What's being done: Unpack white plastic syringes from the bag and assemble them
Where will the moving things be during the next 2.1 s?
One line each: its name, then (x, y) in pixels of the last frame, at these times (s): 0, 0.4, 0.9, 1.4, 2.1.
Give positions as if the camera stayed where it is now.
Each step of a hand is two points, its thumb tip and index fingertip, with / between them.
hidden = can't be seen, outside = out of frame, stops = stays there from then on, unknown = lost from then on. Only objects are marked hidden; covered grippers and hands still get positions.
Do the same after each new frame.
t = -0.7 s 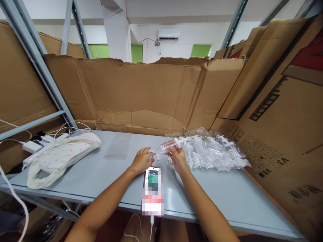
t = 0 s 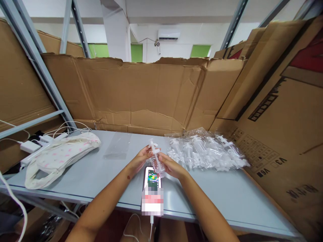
white plastic syringe: (155, 153) (152, 150) (152, 148) (150, 141) (138, 133)
small clear bag with red label: (158, 162) (158, 162) (158, 161) (162, 159) (168, 154)
left hand: (153, 152)/(157, 145) (154, 153)/(153, 145) (153, 150)/(153, 143) (144, 134)/(144, 134) (143, 136)/(142, 135)
right hand: (159, 157)/(153, 156) (158, 154)/(153, 159) (156, 154)/(152, 152) (160, 154)/(156, 152) (166, 147)/(163, 146)

